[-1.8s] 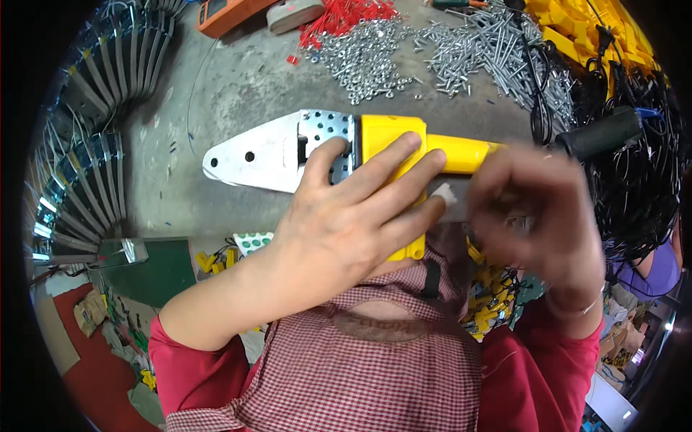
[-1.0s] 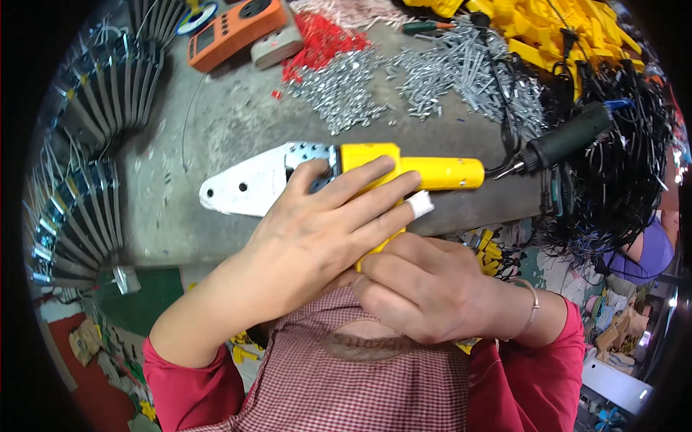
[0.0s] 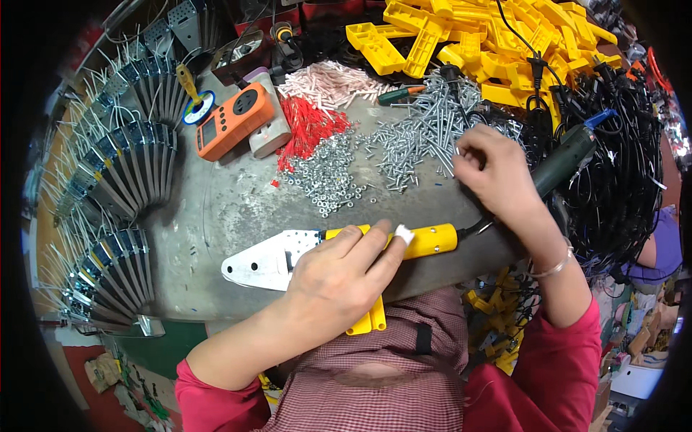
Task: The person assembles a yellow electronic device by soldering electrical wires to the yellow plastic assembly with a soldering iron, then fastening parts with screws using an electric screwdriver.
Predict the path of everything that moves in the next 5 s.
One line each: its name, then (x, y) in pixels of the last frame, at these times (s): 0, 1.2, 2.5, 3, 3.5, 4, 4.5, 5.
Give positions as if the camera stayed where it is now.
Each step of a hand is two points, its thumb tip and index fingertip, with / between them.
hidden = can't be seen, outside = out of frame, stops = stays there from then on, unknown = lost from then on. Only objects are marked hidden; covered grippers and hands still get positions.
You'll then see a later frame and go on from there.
yellow pipe welder with metal plate: (337, 243) (388, 247) (329, 247) (341, 255) (341, 252) (338, 250) (347, 246) (364, 247)
dark green electric screwdriver: (562, 162) (562, 162) (557, 187) (499, 178) (495, 212) (507, 239) (487, 216) (322, 201)
left hand: (377, 267)/(403, 236) (375, 239)/(394, 221) (418, 250)/(410, 222) (422, 260)/(414, 242) (415, 261)/(416, 234) (419, 249)/(420, 225) (380, 320)/(393, 282) (390, 323)/(405, 296)
right hand: (462, 160)/(463, 153) (408, 262)/(413, 253) (632, 163)/(574, 94) (557, 198)/(497, 117) (568, 256)/(512, 133) (587, 334)/(551, 178) (599, 313)/(512, 124) (368, 280)/(292, 127)

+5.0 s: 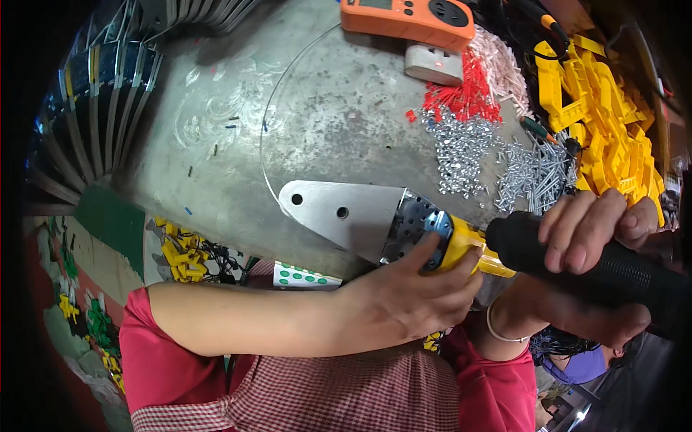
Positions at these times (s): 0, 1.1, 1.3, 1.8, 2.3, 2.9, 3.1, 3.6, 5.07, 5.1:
yellow pipe welder with metal plate: (443, 235) (451, 185) (450, 188) (444, 191) (443, 196) (437, 240) stops
dark green electric screwdriver: (589, 265) (499, 394) (542, 390) (533, 357) (543, 370) (563, 267) (557, 256) (558, 258) (542, 286) (542, 286)
left hand: (432, 320)/(459, 303) (453, 270)/(486, 257) (443, 272)/(483, 256) (463, 274)/(473, 259) (459, 282)/(472, 259) (398, 272)/(430, 198) (394, 269)/(423, 197) (395, 273)/(421, 200) (398, 269)/(422, 198) (400, 269)/(424, 198)
right hand: (632, 358)/(632, 220) outside/(585, 346) outside/(622, 391) (572, 431)/(609, 362) (590, 388)/(596, 359) (605, 286)/(603, 252) (600, 273)/(595, 240) (602, 276)/(596, 244) (583, 300)/(579, 277) (583, 300)/(580, 276)

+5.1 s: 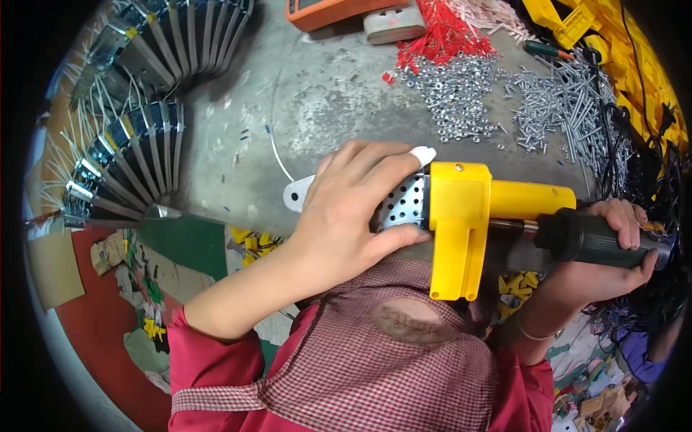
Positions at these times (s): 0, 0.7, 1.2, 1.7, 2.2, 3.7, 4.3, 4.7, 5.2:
yellow pipe welder with metal plate: (443, 200) (435, 198) (435, 198) (435, 198) (435, 198) (433, 198) (434, 198) (434, 198) (427, 198)
dark green electric screwdriver: (595, 240) (596, 246) (590, 244) (588, 245) (592, 239) (589, 248) (615, 239) (610, 215) (602, 205)
left hand: (413, 237)/(415, 157) (373, 114)/(393, 76) (370, 90)/(415, 51) (371, 109)/(390, 91) (387, 200)/(372, 194) (400, 238)/(401, 222) (376, 153)/(384, 135) (394, 130)/(391, 120) (388, 195)/(383, 185)
right hand: (650, 254)/(641, 220) (649, 266)/(642, 218) (644, 260)/(636, 217) (640, 260)/(633, 217) (645, 255)/(637, 215) (653, 259)/(646, 229) (667, 259)/(663, 217) (662, 230)/(653, 188) (663, 211)/(648, 177)

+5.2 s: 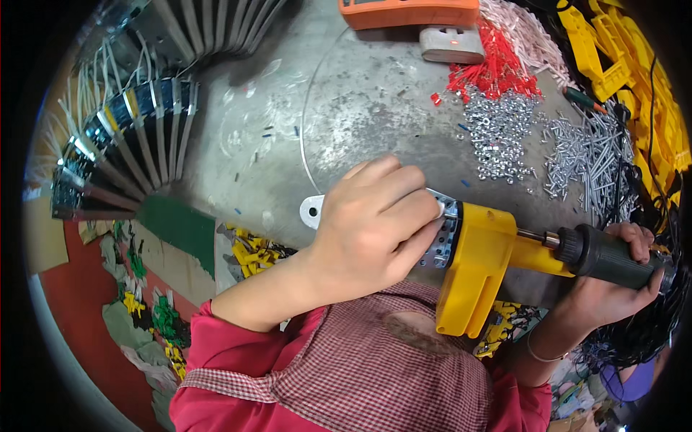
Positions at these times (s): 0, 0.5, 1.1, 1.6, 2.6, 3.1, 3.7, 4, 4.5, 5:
yellow pipe welder with metal plate: (467, 238) (469, 238) (468, 236) (464, 242) (412, 201) (299, 118) (288, 112) (288, 112) (288, 112) (287, 121)
dark green electric screwdriver: (605, 257) (608, 260) (611, 266) (640, 283) hidden hidden hidden (647, 260) stops
sheet of green dot stickers: (349, 271) (349, 271) (349, 271) (349, 271) (349, 271) (349, 271) (349, 271) (342, 265) (338, 257) (339, 274)
left hand: (422, 223)/(423, 215) (425, 229)/(429, 217) (432, 230)/(438, 214) (397, 268)/(424, 194) (337, 210)/(327, 154) (259, 144)/(242, 114) (323, 278)/(307, 248) (346, 292)/(347, 279) (336, 281)/(333, 271) (299, 189)/(251, 121)
right hand: (656, 274)/(650, 240) (657, 268)/(648, 238) (659, 266)/(651, 242) (660, 283)/(660, 264) unknown

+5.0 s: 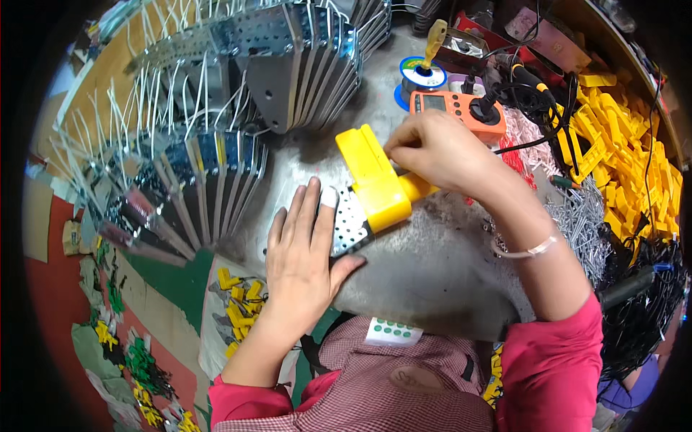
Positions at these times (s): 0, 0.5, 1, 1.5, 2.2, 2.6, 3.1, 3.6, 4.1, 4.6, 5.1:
yellow pipe welder with metal plate: (373, 207) (365, 203) (267, 329) (244, 328) hidden hidden hidden hidden hidden hidden hidden
metal heating plate with white wires: hidden hidden hidden (540, 166) (466, 307) (465, 302) (470, 301) (477, 289) (444, 282) (441, 282) (516, 316)
black plastic ring: hidden hidden hidden hidden hidden hidden hidden (542, 300) (525, 298) (521, 298) (517, 298)
yellow plastic housing half: hidden hidden hidden hidden (570, 133) (570, 133) (570, 133) (570, 133) (570, 133) (572, 127) (562, 299)
left hand: (353, 262)/(326, 198) (433, 206)/(439, 164) (294, 339)/(298, 327) (289, 334)/(289, 328) (470, 331)/(504, 276) (467, 327)/(499, 271) (471, 322)/(505, 268) (475, 303)/(514, 249) (485, 331)/(528, 282) (490, 327)/(511, 272) (518, 313)/(557, 257)
right hand: (399, 154)/(397, 148) (502, 99)/(501, 96) outside (605, 199)/(606, 164) (558, 269)/(558, 271) (561, 168)/(559, 166) (558, 169)/(566, 164) (535, 302)/(533, 302) (501, 319)/(510, 308) (560, 142)/(577, 127) (560, 346)/(593, 300)

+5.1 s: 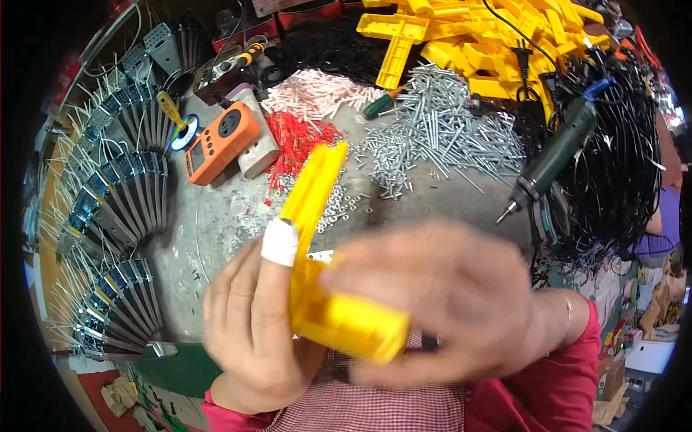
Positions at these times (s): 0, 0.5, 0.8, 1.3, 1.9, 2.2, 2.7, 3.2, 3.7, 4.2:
metal heating plate with white wires: (320, 259) (320, 259) (320, 259) (320, 259) (320, 259) (320, 259) (320, 259) (320, 259) (326, 289) (334, 291)
black plastic ring: (342, 274) (337, 277) (337, 277) hidden hidden hidden hidden hidden (356, 283) (359, 278)
yellow plastic housing half: (319, 275) (233, 262) (265, 253) (294, 239) (317, 237) (294, 223) (308, 249) (279, 234) (378, 250) (380, 248)
long silver screw: hidden hidden hidden (349, 234) (370, 221) hidden hidden hidden hidden hidden
long silver screw: hidden hidden hidden (385, 224) (368, 181) (343, 172) (298, 254) hidden hidden hidden
left hand: (329, 297)/(272, 237) (199, 316)/(194, 256) (271, 301)/(242, 244) (316, 286)/(297, 232) (342, 291)/(305, 235) (323, 270)/(294, 226) (334, 268)/(283, 230) (331, 307)/(306, 235) (363, 313)/(334, 246) (372, 314)/(337, 248)
right hand: (371, 331)/(359, 257) (475, 169)/(479, 163) (472, 169)/(474, 162) (406, 230)/(399, 217) (358, 215)/(358, 201) (327, 221)/(309, 153) (325, 220)/(305, 206) (386, 222)/(338, 189) (422, 260)/(407, 239) (421, 277)/(405, 244)

